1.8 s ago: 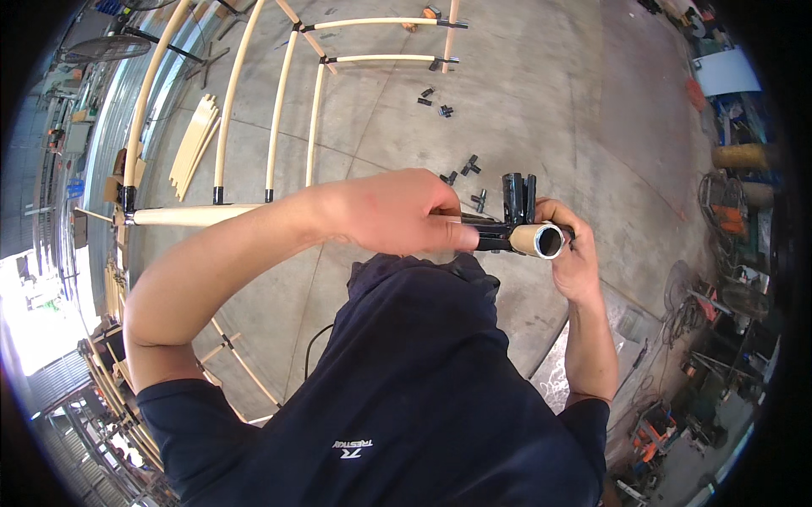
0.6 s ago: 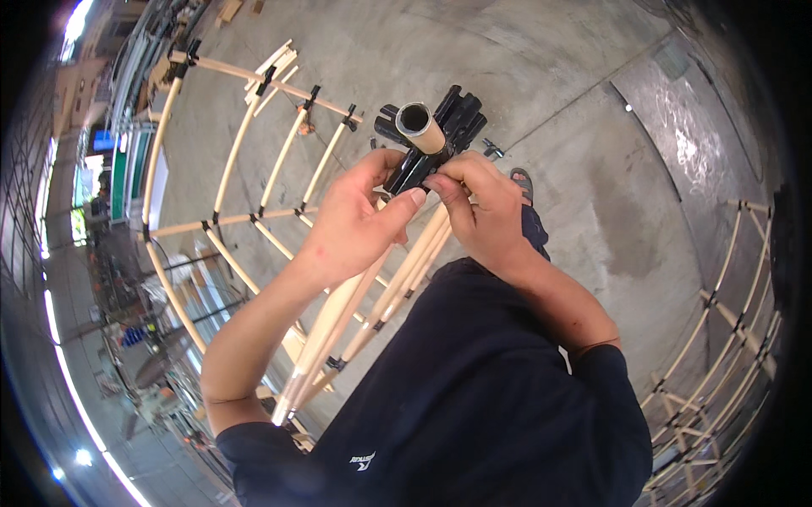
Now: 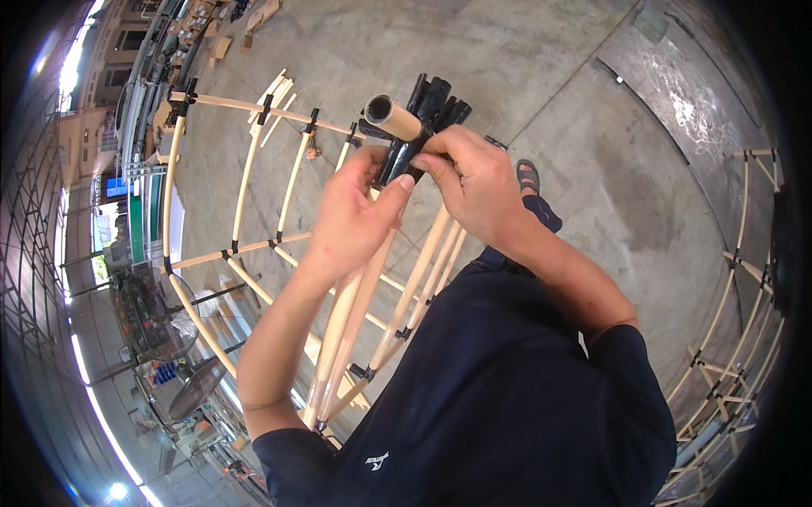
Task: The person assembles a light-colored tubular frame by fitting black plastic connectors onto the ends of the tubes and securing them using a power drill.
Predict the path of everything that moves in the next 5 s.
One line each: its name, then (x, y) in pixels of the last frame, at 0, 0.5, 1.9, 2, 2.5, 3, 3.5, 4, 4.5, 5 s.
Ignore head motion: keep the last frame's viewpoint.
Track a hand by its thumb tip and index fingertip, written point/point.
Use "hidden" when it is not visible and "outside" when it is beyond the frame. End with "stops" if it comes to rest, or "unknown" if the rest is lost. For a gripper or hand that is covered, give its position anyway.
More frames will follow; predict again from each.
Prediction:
black multi-way connector: (412, 131) (406, 133) (415, 174) (418, 171) (415, 175) (448, 195) (494, 167) (461, 259) (189, 100) (189, 100)
long beige tube: (401, 122) (395, 123) (403, 170) (403, 167) (402, 171) (420, 189) (451, 162) (438, 229) (508, 269) (508, 269)
beige crossbar tube: (340, 314) (348, 308) (363, 323) (364, 321) (362, 327) (386, 337) (365, 369) (341, 405) (172, 168) (172, 168)
black T-shaped connector: hidden hidden hidden hidden hidden hidden hidden (493, 168) (508, 191) (508, 191)
left hand: (408, 181)/(403, 165) (396, 174)/(393, 162) (373, 201)/(392, 222) (373, 200)/(396, 218) (377, 203)/(403, 224) (381, 205)/(394, 231) (395, 199)/(415, 204) (382, 230)/(382, 232) (542, 295)/(556, 295) (305, 111)/(301, 125)
right hand: (423, 162)/(432, 154) (424, 160)/(427, 142) (407, 146)/(388, 136) (412, 147)/(387, 134) (406, 158)/(384, 140) (419, 161)/(396, 151) (395, 43)/(353, 126) outside/(418, 35) (537, 63)/(544, 64) (387, 9)/(393, 6)

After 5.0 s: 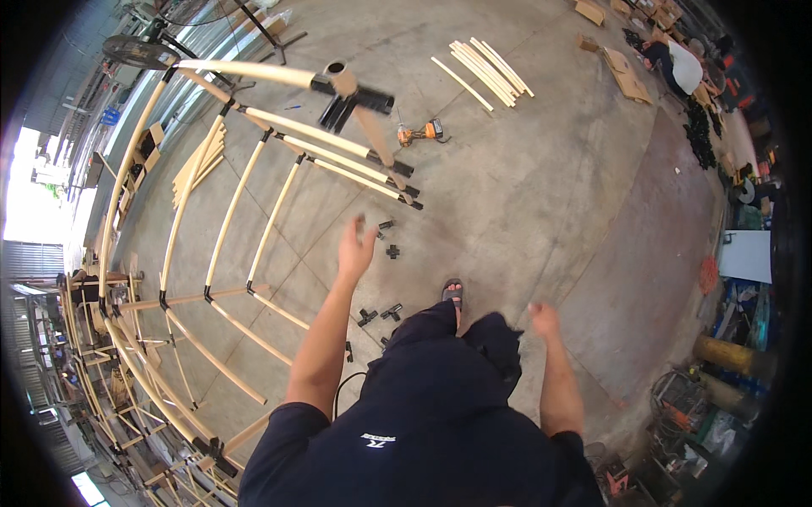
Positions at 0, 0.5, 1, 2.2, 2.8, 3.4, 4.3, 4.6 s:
orange cordless drill: (421, 132) (421, 132) (413, 145) (488, 175) (392, 328) (377, 429) (236, 489) (236, 474)
black multi-way connector: (350, 98) (350, 98) (350, 98) (350, 98) (350, 98) (336, 356) (324, 380) (318, 372)
long beige tube: (377, 137) (365, 215) (412, 210) (272, 406) (272, 406) (284, 405) (288, 404) (291, 399)
beige crossbar tube: (247, 70) (247, 70) (247, 70) (247, 70) (247, 70) (190, 285) hidden hidden
left hand: (375, 230)/(362, 216) (359, 161)/(373, 174) (375, 148)/(378, 166) (435, 335)/(422, 335) (257, 476)/(260, 466) (220, 446)/(215, 437) (215, 438)/(215, 425) (217, 439)/(220, 426)
right hand: (530, 306)/(535, 309) (451, 169)/(454, 168) (422, 147)/(415, 141) (501, 185)/(502, 179) (406, 335)/(404, 326) (371, 429)/(375, 421) (240, 467)/(242, 469) (230, 453)/(237, 452)

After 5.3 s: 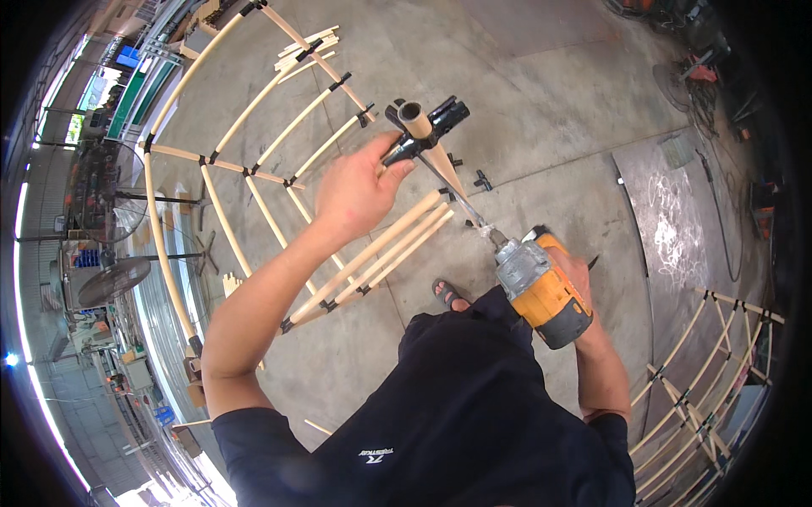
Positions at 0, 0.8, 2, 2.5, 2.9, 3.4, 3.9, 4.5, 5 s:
orange cordless drill: (539, 289) (572, 269) (540, 208) (540, 208) hidden hidden hidden hidden hidden
long beige tube: (440, 162) (446, 169) (409, 271) (423, 271) (276, 232) (274, 141) (280, 150) (308, 119) (444, 181)
beige crossbar tube: (298, 247) (283, 267) hidden hidden (274, 242) stops
left hand: (409, 164)/(400, 141) (405, 171)/(396, 139) (474, 228)/(468, 221) (477, 224)/(472, 221) (481, 227)/(476, 223) (472, 224)/(471, 225) (473, 224)/(470, 223) (470, 223)/(466, 219) (424, 211)/(430, 202)
right hand: (518, 287)/(534, 263) (557, 284)/(567, 272) (517, 223)/(514, 214) (485, 230)/(478, 224) (485, 221)/(480, 220) (478, 224)/(475, 218) (476, 222)/(473, 217) (504, 204)/(505, 197) (533, 201)/(536, 193)

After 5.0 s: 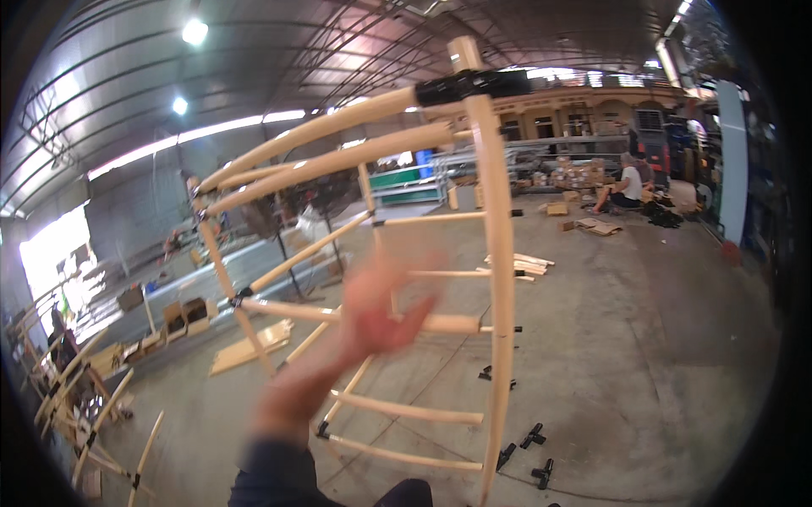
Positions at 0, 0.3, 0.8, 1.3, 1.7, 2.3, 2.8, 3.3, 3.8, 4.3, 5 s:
orange cordless drill: hidden hidden hidden (634, 481) outside outside (272, 470) (287, 492) (263, 483) (179, 355) outside
black multi-way connector: (472, 85) (480, 78) (487, 97) (497, 127) (497, 136) (502, 137) (493, 129) (490, 128) (487, 101) (474, 101) (473, 91)
long beige tube: (501, 266) (516, 280) (506, 196) (497, 146) (505, 156) (512, 165) (514, 164) (515, 165) (517, 139) (519, 167) (518, 171)
beige crossbar tube: (304, 132) (295, 127) (302, 139) (293, 150) (271, 144) (271, 152) (271, 158) (275, 159) (319, 141) (313, 145) (314, 136)
left hand: (443, 296)/(457, 266) (464, 99)/(445, 73) (456, 117)/(445, 87) (460, 133)/(469, 132) (457, 141)/(474, 148) (463, 142)/(473, 144) (450, 137)/(465, 135) (450, 136)/(465, 136) (481, 68)/(472, 126) (468, 67)/(463, 125) (469, 63)/(462, 114)
right hand: outside outside/(574, 499) outside (597, 489)/(598, 485) (430, 456)/(469, 392) (299, 389)/(395, 405) (278, 294)/(399, 296) (281, 313)/(406, 288) (278, 334)/(399, 323) (302, 244)/(439, 186) (564, 341)/(664, 325)

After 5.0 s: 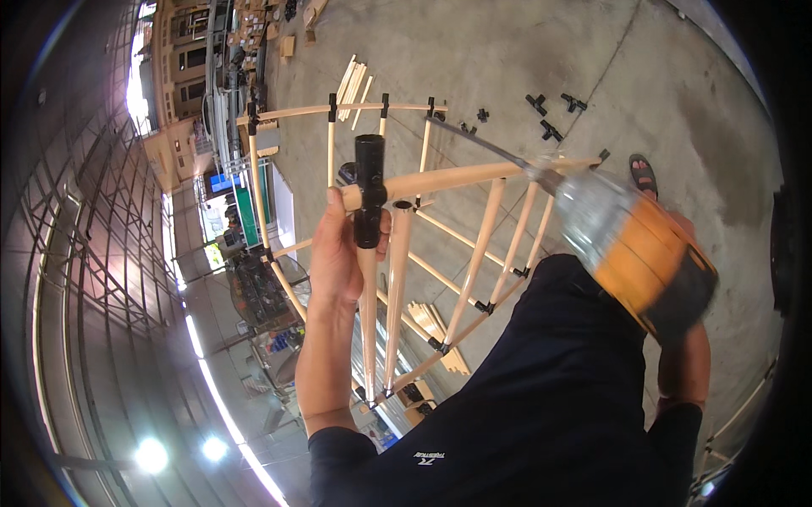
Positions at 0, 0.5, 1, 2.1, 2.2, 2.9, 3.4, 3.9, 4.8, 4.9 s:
orange cordless drill: (634, 253) (626, 302) (594, 316) (564, 336) (568, 337) (561, 343) (567, 341) (619, 305) (601, 320) (609, 317)
black multi-way connector: (369, 193) (371, 192) (378, 185) (383, 183) (383, 185) (382, 183) (391, 182) (415, 164) stops
beige crossbar tube: (368, 311) (370, 313) (373, 307) (375, 302) (375, 303) (375, 304) (379, 306) (388, 315) stops
left hand: (323, 191)/(377, 199) (326, 191)/(382, 199) (329, 187)/(383, 194) (332, 183)/(386, 189) (332, 184)/(385, 191) (332, 185)/(383, 194) (340, 186)/(390, 192) (356, 175)/(394, 189) stops
right hand: (612, 260)/(613, 215) (593, 292)/(606, 255) (565, 311)/(589, 279) (551, 316)/(556, 285) (552, 319)/(558, 288) (547, 329)/(547, 288) (551, 319)/(551, 268) (574, 286)/(583, 267) (558, 321)/(583, 283) (563, 322)/(578, 272)

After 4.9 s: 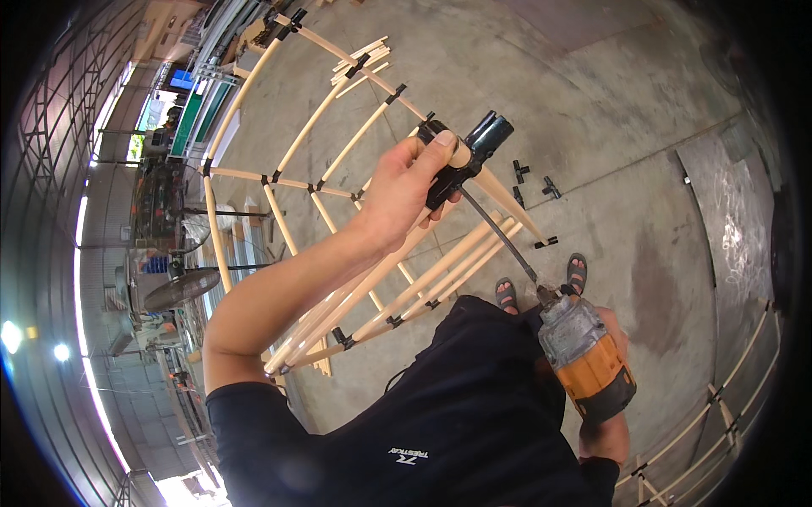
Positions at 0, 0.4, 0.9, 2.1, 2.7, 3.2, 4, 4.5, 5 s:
orange cordless drill: (586, 356) (595, 349) (595, 356) (627, 324) (593, 367) (650, 292) (616, 279) stops
black multi-way connector: (467, 158) (465, 158) (466, 160) (451, 179) (481, 166) (496, 126) hidden hidden hidden
long beige tube: (501, 198) (502, 197) (505, 195) (501, 178) (506, 199) (518, 178) (453, 277) (472, 258) (459, 253)
beige crossbar tube: (348, 289) (345, 288) (344, 292) (331, 298) (346, 306) (365, 250) hidden hidden hidden
left hand: (446, 132)/(456, 166) (443, 131)/(455, 166) (444, 134)/(456, 171) (403, 229)/(394, 197) (464, 206)/(440, 181) (539, 266)/(540, 256) (540, 254)/(538, 245) (545, 248)/(544, 240) (537, 244)/(533, 237)
right hand: (543, 351)/(571, 314) (567, 327)/(571, 311) (584, 328)/(594, 306) (610, 305)/(596, 273) (566, 357)/(564, 330) (642, 300)/(647, 290) (614, 286)/(621, 272) (559, 244)/(555, 238) (552, 233)/(548, 225)

